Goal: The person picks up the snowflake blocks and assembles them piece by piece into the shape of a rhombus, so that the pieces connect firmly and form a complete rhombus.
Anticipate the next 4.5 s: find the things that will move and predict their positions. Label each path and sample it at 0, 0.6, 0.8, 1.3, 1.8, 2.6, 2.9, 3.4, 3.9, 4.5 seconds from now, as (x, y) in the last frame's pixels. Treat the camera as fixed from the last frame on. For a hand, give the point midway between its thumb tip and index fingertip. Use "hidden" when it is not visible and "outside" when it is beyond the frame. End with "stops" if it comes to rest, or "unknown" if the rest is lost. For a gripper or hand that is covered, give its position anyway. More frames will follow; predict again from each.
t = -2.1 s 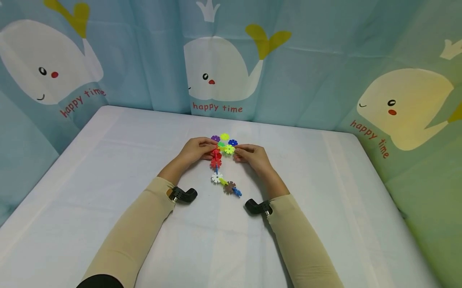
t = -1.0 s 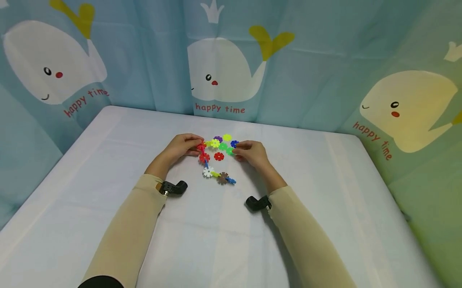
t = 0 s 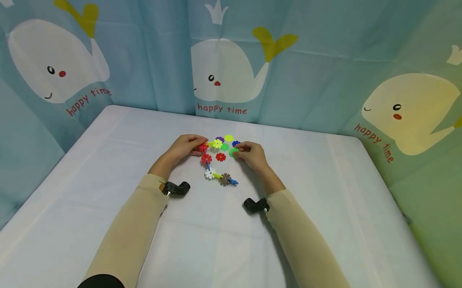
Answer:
left hand: (214, 140) (220, 140) (223, 141) (227, 142) (228, 143) (229, 147) stops

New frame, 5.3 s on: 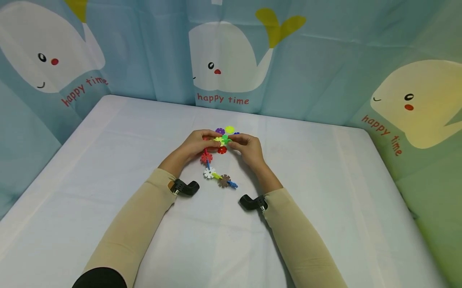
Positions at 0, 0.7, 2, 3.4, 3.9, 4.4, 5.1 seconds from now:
red snowflake block: (222, 150) (221, 149) (224, 150) (233, 142) (233, 142) stops

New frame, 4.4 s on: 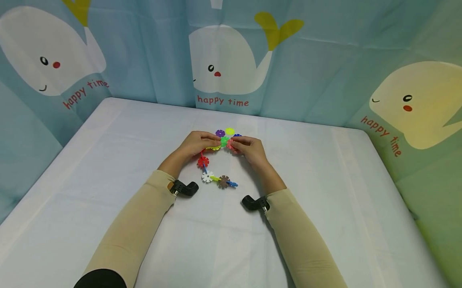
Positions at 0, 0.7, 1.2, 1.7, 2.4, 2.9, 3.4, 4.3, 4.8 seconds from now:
red snowflake block: (232, 145) (230, 146) (226, 140) (226, 141) (222, 140) (220, 144) stops
right hand: (241, 141) (239, 142) (239, 150) (235, 174) (242, 169) (245, 167) (250, 143) (247, 137) (245, 140)

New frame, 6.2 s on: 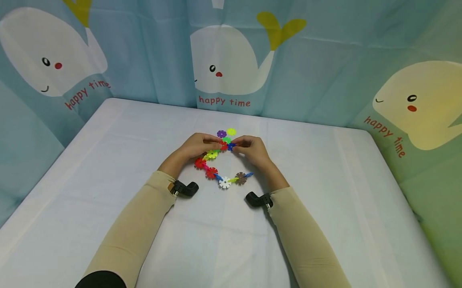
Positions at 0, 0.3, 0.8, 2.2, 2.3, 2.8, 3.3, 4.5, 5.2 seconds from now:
right hand: (241, 146) (241, 146) (240, 147) (240, 146) (240, 147) (239, 147) (239, 147) (246, 130) (241, 131)

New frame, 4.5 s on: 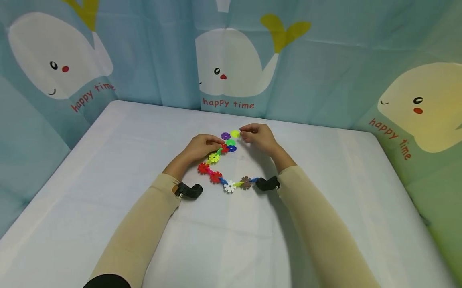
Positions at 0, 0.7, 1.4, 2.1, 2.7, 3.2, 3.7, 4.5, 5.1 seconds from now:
yellow snowflake block: (235, 134) (235, 133) (238, 136) (244, 142) (243, 149) (241, 151) stops
right hand: (250, 132) (245, 133) (249, 135) (255, 139) (253, 147) (252, 148) stops

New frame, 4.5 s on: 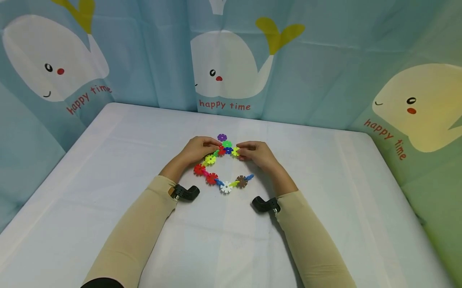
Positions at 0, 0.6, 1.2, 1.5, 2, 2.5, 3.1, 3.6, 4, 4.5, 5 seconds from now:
red snowflake block: (222, 150) (221, 151) (220, 152) (218, 151) (212, 150) (212, 153) (212, 152) (213, 152) (212, 151) (211, 150) hidden
dark blue snowflake block: (228, 150) (228, 151) (227, 151) (225, 149) (218, 149) stops
yellow snowflake block: (235, 151) (234, 152) (233, 152) (231, 150) (225, 148) stops
green snowflake block: (227, 144) (227, 144) (227, 144) (227, 144) (227, 144) (228, 143) (228, 143) (229, 143) (232, 143) (241, 148) (240, 149)
left hand: (228, 146) (228, 147) (229, 147) (227, 147) (219, 147) (219, 148) (219, 148) (219, 148) (219, 147) (222, 143) (234, 147)
right hand: (246, 148) (245, 149) (244, 149) (244, 148) (245, 146) (240, 139) (238, 142) (239, 144) (243, 143) (252, 146) (251, 147)

